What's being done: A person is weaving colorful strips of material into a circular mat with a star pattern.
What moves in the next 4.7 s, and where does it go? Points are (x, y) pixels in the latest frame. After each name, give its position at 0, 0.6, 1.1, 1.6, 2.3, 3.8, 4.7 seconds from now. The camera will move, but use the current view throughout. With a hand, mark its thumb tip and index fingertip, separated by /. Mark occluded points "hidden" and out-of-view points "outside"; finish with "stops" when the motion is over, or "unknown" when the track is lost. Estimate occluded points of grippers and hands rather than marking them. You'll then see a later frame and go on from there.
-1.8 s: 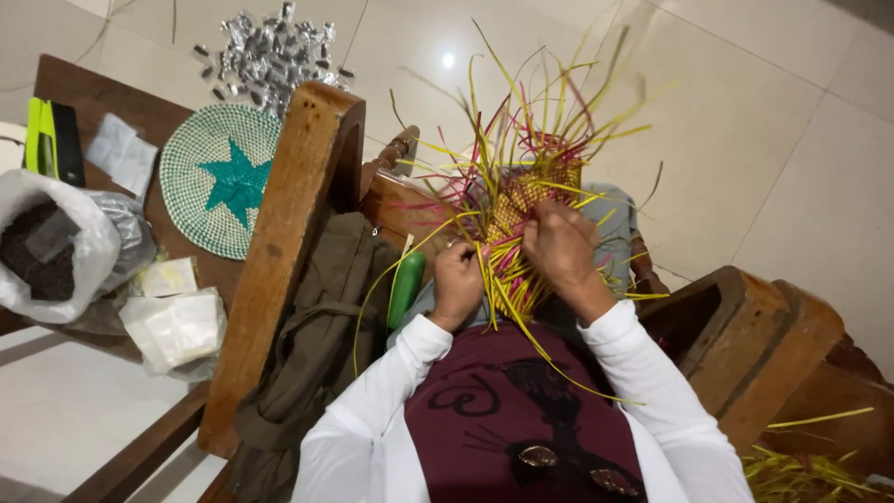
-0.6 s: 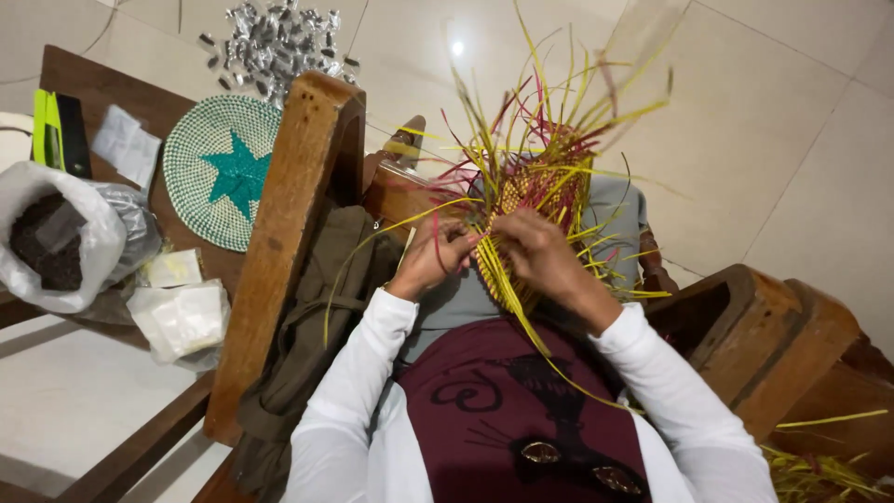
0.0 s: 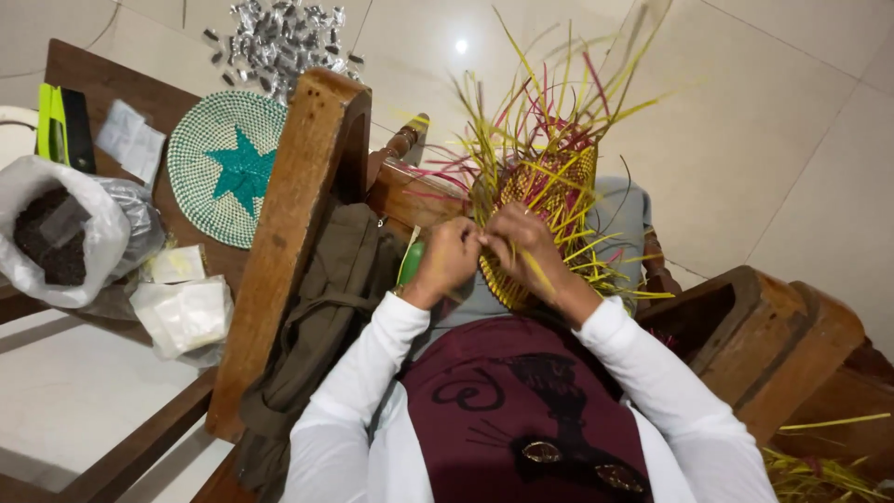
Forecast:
left hand: (475, 232)/(477, 237) (476, 225)/(482, 233) (489, 232)/(495, 230) (478, 231)/(487, 232) (481, 235)/(489, 231) (489, 239)/(492, 239) (497, 225)/(494, 228)
right hand: (482, 236)/(486, 239) (487, 226)/(496, 232) (498, 228)/(494, 224) (514, 227)/(509, 228) (497, 268)/(487, 247) (503, 225)/(498, 230) (502, 243)/(496, 238)

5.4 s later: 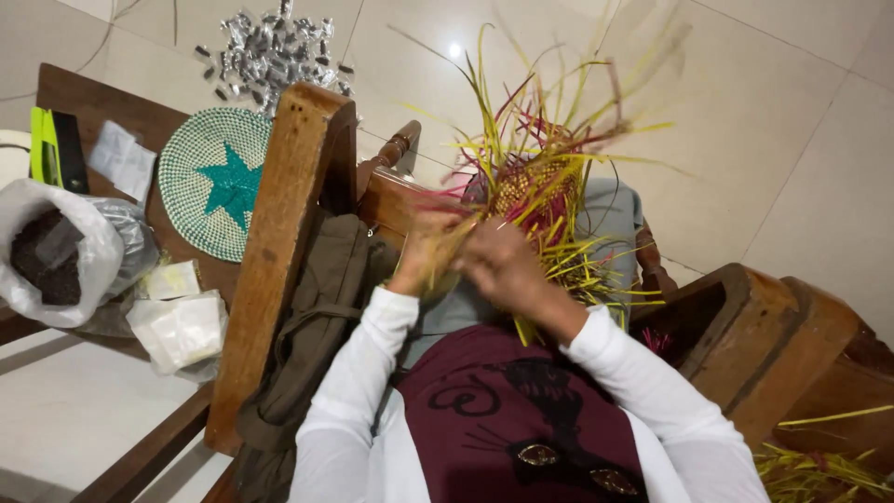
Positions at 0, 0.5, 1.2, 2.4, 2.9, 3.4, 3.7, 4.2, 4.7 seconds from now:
left hand: (462, 241)/(473, 226) (474, 235)/(471, 240) (458, 221)/(465, 233) (471, 233)/(477, 233) (475, 230)/(476, 237) (483, 224)/(486, 225) (471, 232)/(479, 227) (485, 254)/(486, 248) (476, 232)/(479, 231)
right hand: (455, 262)/(460, 263) (484, 252)/(472, 235) (459, 243)/(466, 229) (494, 245)/(495, 236) (479, 258)/(472, 244) (478, 234)/(480, 222) (478, 230)/(476, 228) (474, 239)/(465, 229) (484, 245)/(483, 240)

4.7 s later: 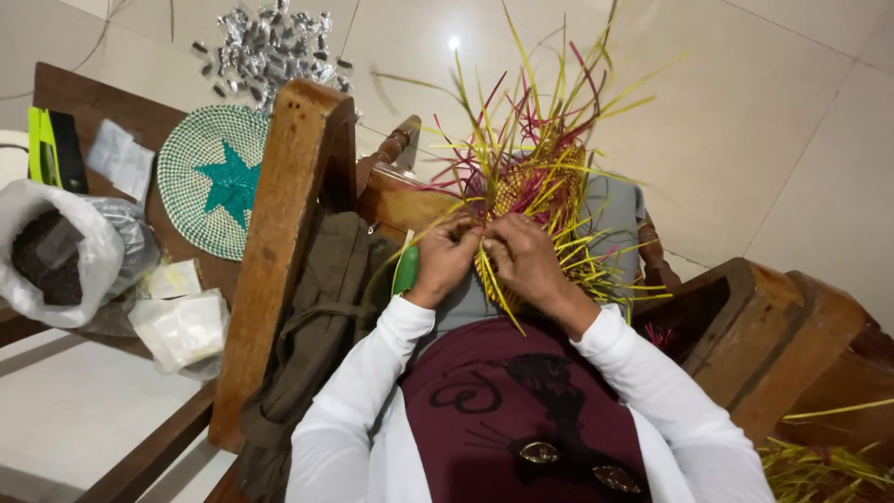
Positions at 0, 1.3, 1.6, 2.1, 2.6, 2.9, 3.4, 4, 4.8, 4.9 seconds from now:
yellow and pink woven mat with loose strips: (532, 210) (515, 220) (513, 214) (525, 212) (524, 211) (523, 205) stops
left hand: (478, 229)/(480, 228) (435, 243)/(442, 249) (434, 242)/(440, 251) (477, 243)/(473, 253) (469, 229)/(475, 237) (479, 228)/(465, 228) (473, 238)/(478, 230) (475, 233)/(464, 233) (468, 227)/(471, 238) (470, 222)/(471, 237)
right hand: (485, 243)/(485, 237) (489, 329)/(495, 286) (498, 304)/(499, 281) (525, 294)/(532, 281) (462, 254)/(458, 254) (492, 229)/(478, 216) (488, 243)/(469, 223) (448, 297)/(445, 303) (482, 261)/(477, 261) (486, 254)/(469, 250)

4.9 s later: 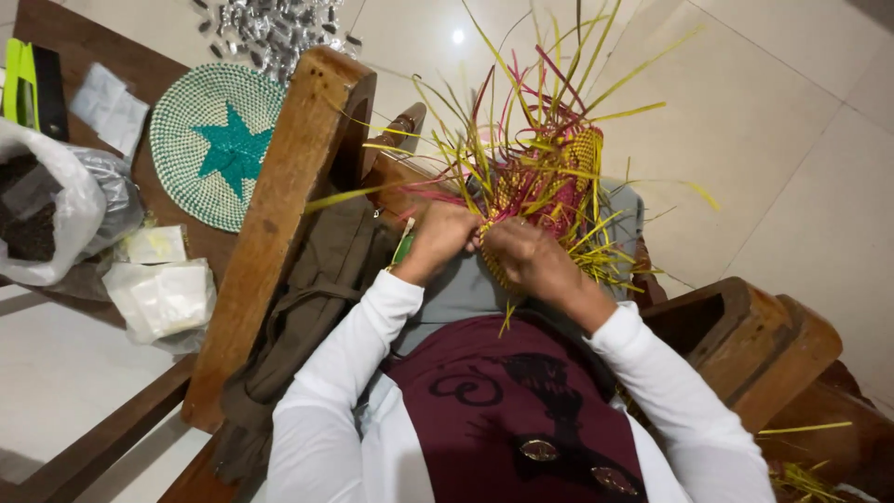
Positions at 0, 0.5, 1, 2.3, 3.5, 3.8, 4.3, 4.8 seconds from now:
left hand: (483, 216)/(483, 230) (478, 226)/(475, 233) (493, 225)/(499, 225) (487, 229)/(495, 222) (494, 221)/(493, 225) (493, 227)/(504, 226) (502, 216)/(497, 225) (497, 222)/(494, 215)
right hand: (501, 248)/(485, 243) (481, 236)/(477, 222) (516, 207)/(525, 213) (501, 234)/(499, 228) (511, 230)/(505, 232) (506, 217)/(496, 216) (503, 235)/(505, 239) (499, 225)/(498, 215)

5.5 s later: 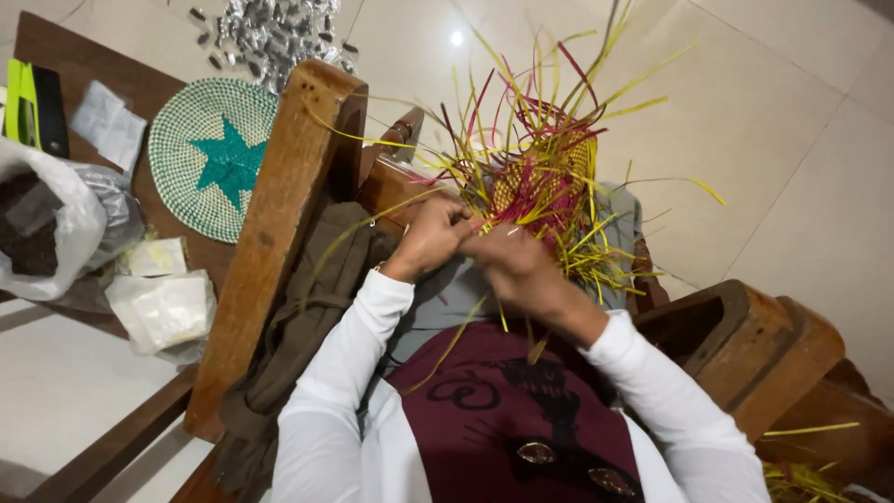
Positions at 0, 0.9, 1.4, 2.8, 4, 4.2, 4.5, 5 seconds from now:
left hand: (477, 224)/(477, 229) (474, 209)/(479, 222) (490, 222)/(498, 220) (487, 226)/(494, 224) (484, 218)/(488, 223) (484, 233)/(489, 215) (494, 217)/(490, 215) (488, 230)/(492, 228)
right hand: (482, 257)/(458, 249) (469, 230)/(482, 227) (510, 215)/(508, 217) (501, 234)/(490, 217) (496, 236)/(492, 239) (504, 220)/(503, 227) (501, 219)/(502, 216) (502, 227)/(504, 221)

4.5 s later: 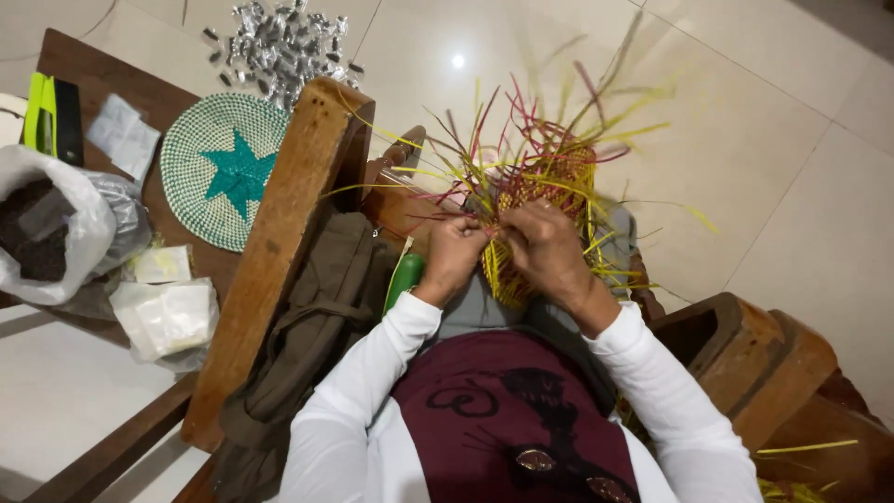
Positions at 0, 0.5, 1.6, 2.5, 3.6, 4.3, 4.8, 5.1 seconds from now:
yellow and pink woven mat with loose strips: (541, 218) (540, 221) (537, 220) (528, 235) (519, 245) (523, 251) (534, 255) (531, 251)
left hand: (494, 229)/(489, 227) (488, 241)/(492, 240) (501, 238)/(490, 238) (480, 264)/(473, 258) (474, 278)/(468, 271) (478, 276)/(468, 269) (480, 279)/(475, 271) (484, 271)/(480, 263)
right hand: (500, 229)/(501, 227) (501, 237)/(503, 231) (499, 231)/(507, 228) (483, 263)/(482, 249) (507, 254)/(531, 265) (569, 296)/(558, 286) (494, 283)/(495, 265) (487, 229)/(497, 198)

